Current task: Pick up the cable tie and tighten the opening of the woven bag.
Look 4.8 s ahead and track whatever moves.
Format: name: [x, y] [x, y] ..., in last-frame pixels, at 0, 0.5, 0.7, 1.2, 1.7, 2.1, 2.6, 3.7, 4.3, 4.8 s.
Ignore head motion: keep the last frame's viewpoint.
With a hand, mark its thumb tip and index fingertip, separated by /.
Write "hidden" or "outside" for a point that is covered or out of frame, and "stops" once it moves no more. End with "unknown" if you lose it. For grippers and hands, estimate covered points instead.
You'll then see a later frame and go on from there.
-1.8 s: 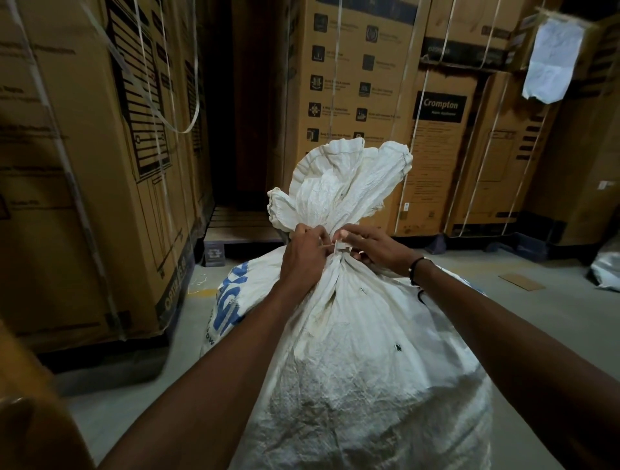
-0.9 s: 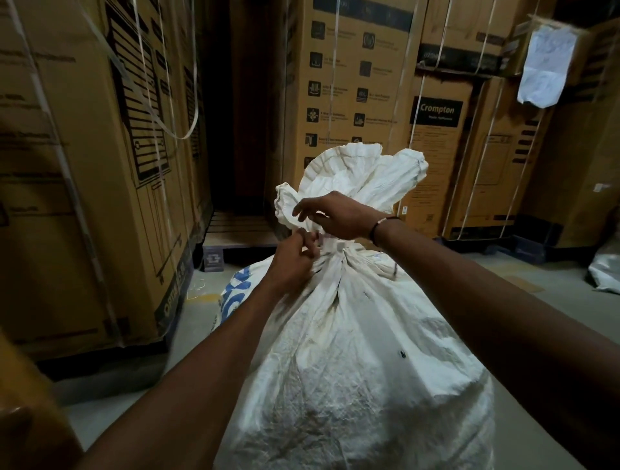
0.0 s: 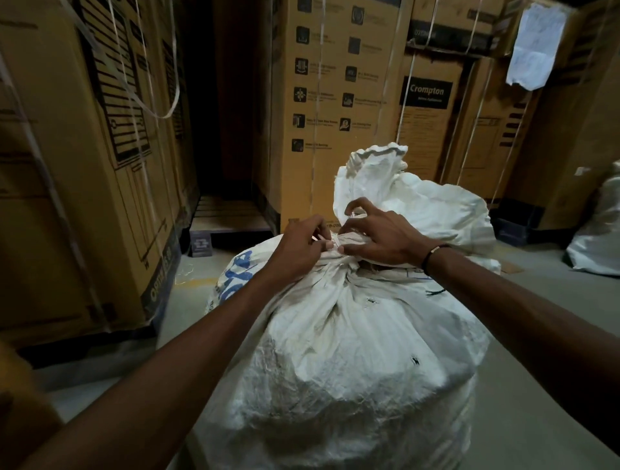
left hand: [327, 243]/[324, 240] [334, 245]/[330, 247] [335, 245]/[329, 244] [332, 250]/[318, 250] [336, 254]/[325, 256] [336, 248]/[329, 253] [334, 251]/[330, 259] [330, 262]/[320, 248] [337, 260]/[340, 248] [337, 260]/[340, 247]
right hand: [337, 248]/[341, 237] [342, 244]/[340, 240] [341, 242]/[339, 240] [345, 242]/[338, 243] [343, 245]/[341, 239] [338, 250]/[342, 244] [345, 246]/[342, 243] [348, 243]/[346, 250] [344, 253]/[343, 251] [343, 254]/[342, 247]

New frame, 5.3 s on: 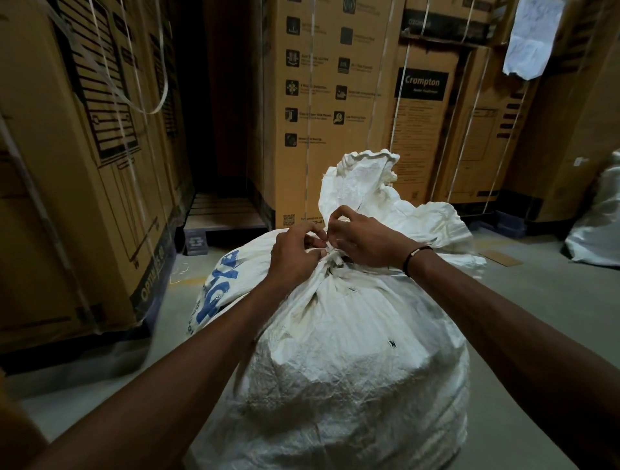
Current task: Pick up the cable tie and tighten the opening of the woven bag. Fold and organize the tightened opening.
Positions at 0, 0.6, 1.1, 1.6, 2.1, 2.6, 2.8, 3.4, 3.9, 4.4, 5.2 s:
white woven bag: [336, 326] [337, 327] [337, 329] [336, 329] [335, 329] [332, 327] [334, 323] [336, 311] [345, 272] [349, 229] [361, 105]
thin white cable tie: [327, 246] [328, 252] [328, 254] [335, 245] [330, 243] [331, 238] [333, 225] [333, 206] [331, 213] [341, 184] [332, 97]
left hand: [323, 253]/[325, 241] [322, 256]/[324, 253] [318, 267]/[324, 261] [337, 241]/[326, 256] [337, 249]/[323, 257] [340, 246]/[324, 254] [329, 237]/[323, 243] [326, 199]/[323, 206] [332, 200]/[335, 206] [339, 173]/[346, 176] [331, 85]/[312, 78]
right hand: [336, 242]/[333, 239] [335, 251]/[333, 246] [332, 255]/[332, 244] [333, 256]/[339, 227] [336, 239]/[340, 215] [333, 241]/[338, 226] [346, 223]/[349, 214] [361, 200]/[364, 201] [381, 204]/[382, 200] [433, 184]/[453, 175] [351, 90]/[347, 107]

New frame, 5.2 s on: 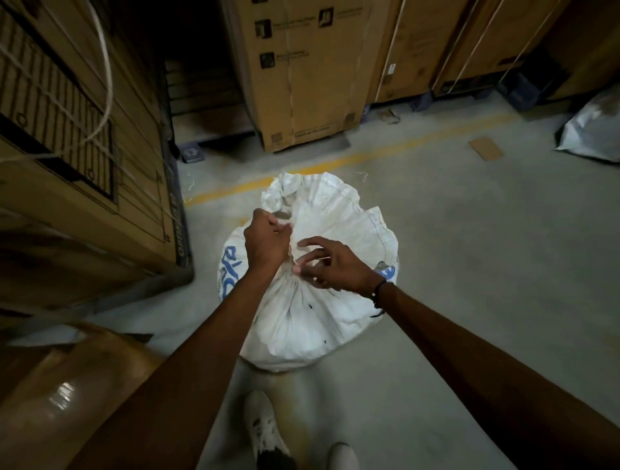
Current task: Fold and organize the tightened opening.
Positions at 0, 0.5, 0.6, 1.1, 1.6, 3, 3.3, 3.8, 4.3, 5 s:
white woven bag: [308, 276] [292, 262] [288, 263] [299, 258] [301, 267] [289, 252] [291, 252] [290, 249] [289, 252] [282, 253]
left hand: [292, 223]/[276, 223] [257, 219]/[249, 207] [253, 211]/[259, 203] [271, 247]/[280, 241] [291, 275]/[279, 244] [281, 210]/[286, 205] [292, 203]/[293, 202] [304, 196]/[306, 196] [311, 193]/[305, 179] [271, 199]/[235, 189]
right hand: [302, 268]/[303, 252] [280, 237]/[278, 232] [267, 245]/[266, 240] [297, 244]/[290, 241] [297, 266]/[303, 244] [327, 205]/[318, 202] [325, 196]/[311, 210] [333, 199]/[319, 216] [299, 201]/[315, 195] [295, 181]/[290, 188]

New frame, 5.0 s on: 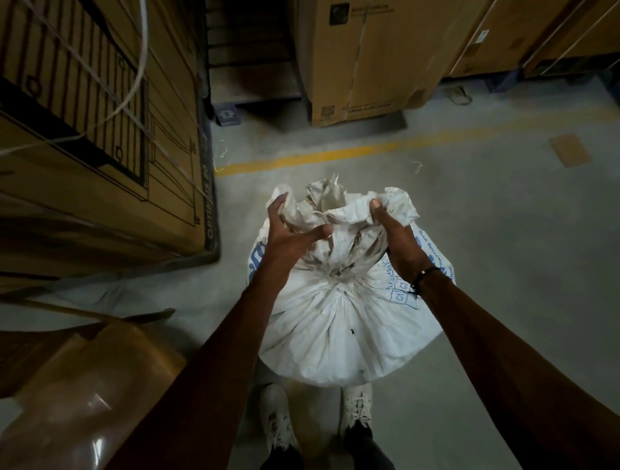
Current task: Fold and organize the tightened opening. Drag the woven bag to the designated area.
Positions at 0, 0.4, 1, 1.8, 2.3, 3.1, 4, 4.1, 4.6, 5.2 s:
white woven bag: [341, 291] [345, 286] [344, 286] [346, 285] [350, 284] [378, 302] hidden hidden hidden hidden
left hand: [341, 228]/[290, 196] [354, 199]/[314, 190] [334, 187]/[273, 192] [340, 175]/[321, 199] [345, 181]/[337, 211] [372, 223]/[354, 248] unknown
right hand: [370, 201]/[358, 204] [353, 178]/[341, 190] [343, 199]/[329, 203] [346, 193]/[328, 198] [349, 191]/[335, 202] [379, 228]/[359, 246] unknown

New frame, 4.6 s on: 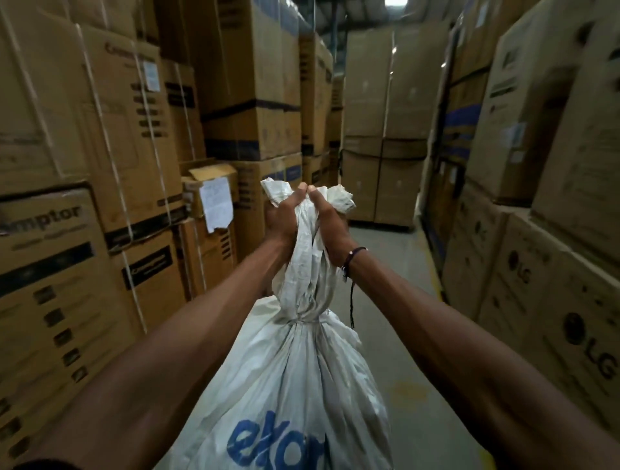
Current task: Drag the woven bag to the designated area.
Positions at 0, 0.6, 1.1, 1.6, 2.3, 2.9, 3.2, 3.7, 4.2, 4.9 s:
white woven bag: [295, 363] [387, 257] [410, 230] [406, 218] [380, 209] [339, 219] [322, 219] [293, 230] [268, 248] [260, 272]
left hand: [309, 189]/[311, 201] [386, 122]/[389, 125] [425, 123]/[425, 126] [418, 143]/[417, 146] [370, 158]/[364, 161] [322, 180]/[319, 182] [296, 187]/[297, 189] [267, 208]/[266, 212] [249, 235]/[249, 239] [238, 265]/[236, 279]
right hand: [304, 190]/[299, 201] [387, 118]/[380, 127] [424, 124]/[421, 128] [415, 142]/[411, 148] [369, 157]/[364, 163] [322, 179]/[319, 187] [300, 184]/[294, 193] [267, 208]/[268, 211] [250, 236]/[253, 239] [241, 261]/[241, 263]

